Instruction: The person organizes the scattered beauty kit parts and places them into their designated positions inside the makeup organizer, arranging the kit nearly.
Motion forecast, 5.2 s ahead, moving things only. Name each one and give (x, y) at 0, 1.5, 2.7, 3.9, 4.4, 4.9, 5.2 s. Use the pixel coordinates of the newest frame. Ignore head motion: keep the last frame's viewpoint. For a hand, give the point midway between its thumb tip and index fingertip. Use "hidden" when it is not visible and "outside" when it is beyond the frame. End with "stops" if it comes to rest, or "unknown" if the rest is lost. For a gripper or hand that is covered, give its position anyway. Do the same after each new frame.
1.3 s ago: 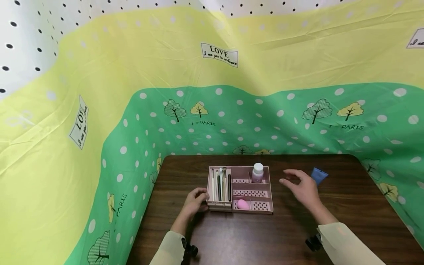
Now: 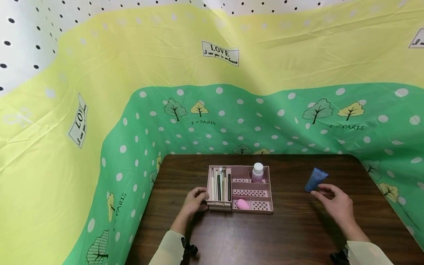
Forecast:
blue cosmetic tube: (315, 180) (314, 180) (303, 175) (277, 173) (264, 172) (251, 171) (245, 171)
right hand: (324, 190) (328, 180) (316, 177) (289, 171) (275, 171) (262, 170) (256, 169)

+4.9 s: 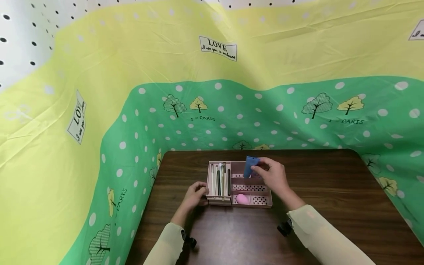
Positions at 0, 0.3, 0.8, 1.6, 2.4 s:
blue cosmetic tube: (250, 166) (244, 167) (239, 167) (235, 168) (235, 169)
right hand: (261, 165) (255, 165) (249, 165) (245, 167) (246, 169)

